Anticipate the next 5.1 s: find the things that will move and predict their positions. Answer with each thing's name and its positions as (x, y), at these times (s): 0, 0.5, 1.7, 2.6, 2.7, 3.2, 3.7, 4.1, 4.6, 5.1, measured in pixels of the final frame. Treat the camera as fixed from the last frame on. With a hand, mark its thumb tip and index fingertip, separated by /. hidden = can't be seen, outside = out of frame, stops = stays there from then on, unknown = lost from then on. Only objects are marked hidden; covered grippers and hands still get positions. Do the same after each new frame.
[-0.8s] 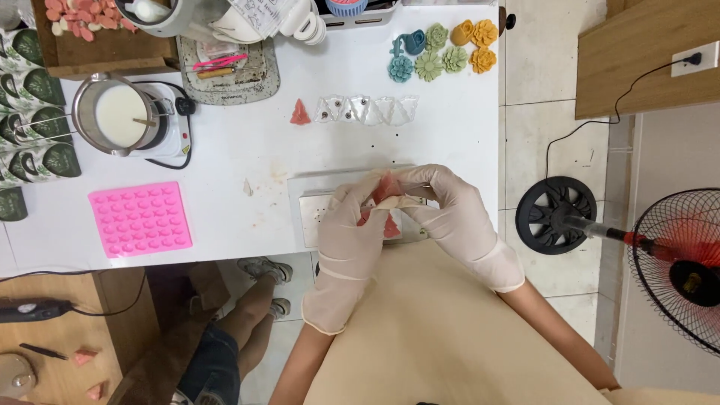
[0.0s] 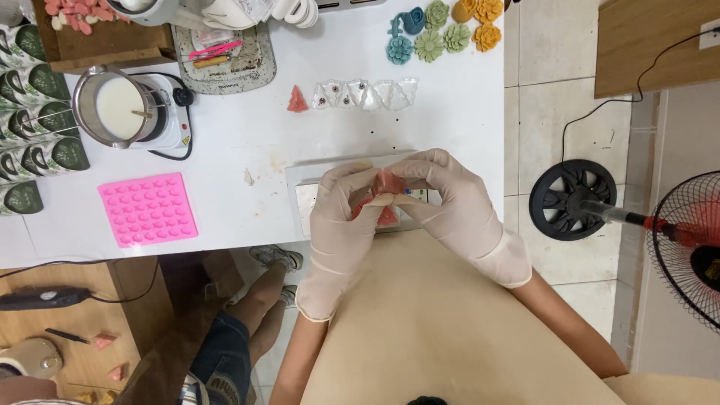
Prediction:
pink tree-shaped candle in clear mold: (387, 182) (397, 209) (382, 192) (377, 190) (377, 188) (384, 195) (383, 204) (381, 206) (374, 193) (372, 192)
left hand: (385, 198)/(377, 178) (382, 225)/(383, 203) (375, 209)/(369, 178) (379, 209)/(365, 175) (378, 207)/(360, 179) (384, 211)/(362, 187) (386, 219)/(363, 196) (371, 221)/(363, 191) (372, 212)/(360, 187) (373, 209)/(359, 190)
right hand: (397, 203)/(391, 177) (404, 212)/(423, 177) (390, 208)/(386, 182) (396, 213)/(401, 173) (397, 209)/(401, 179) (402, 205)/(406, 179) (401, 212)/(410, 185) (387, 222)/(391, 182) (388, 206)/(387, 176) (388, 205)/(387, 178)

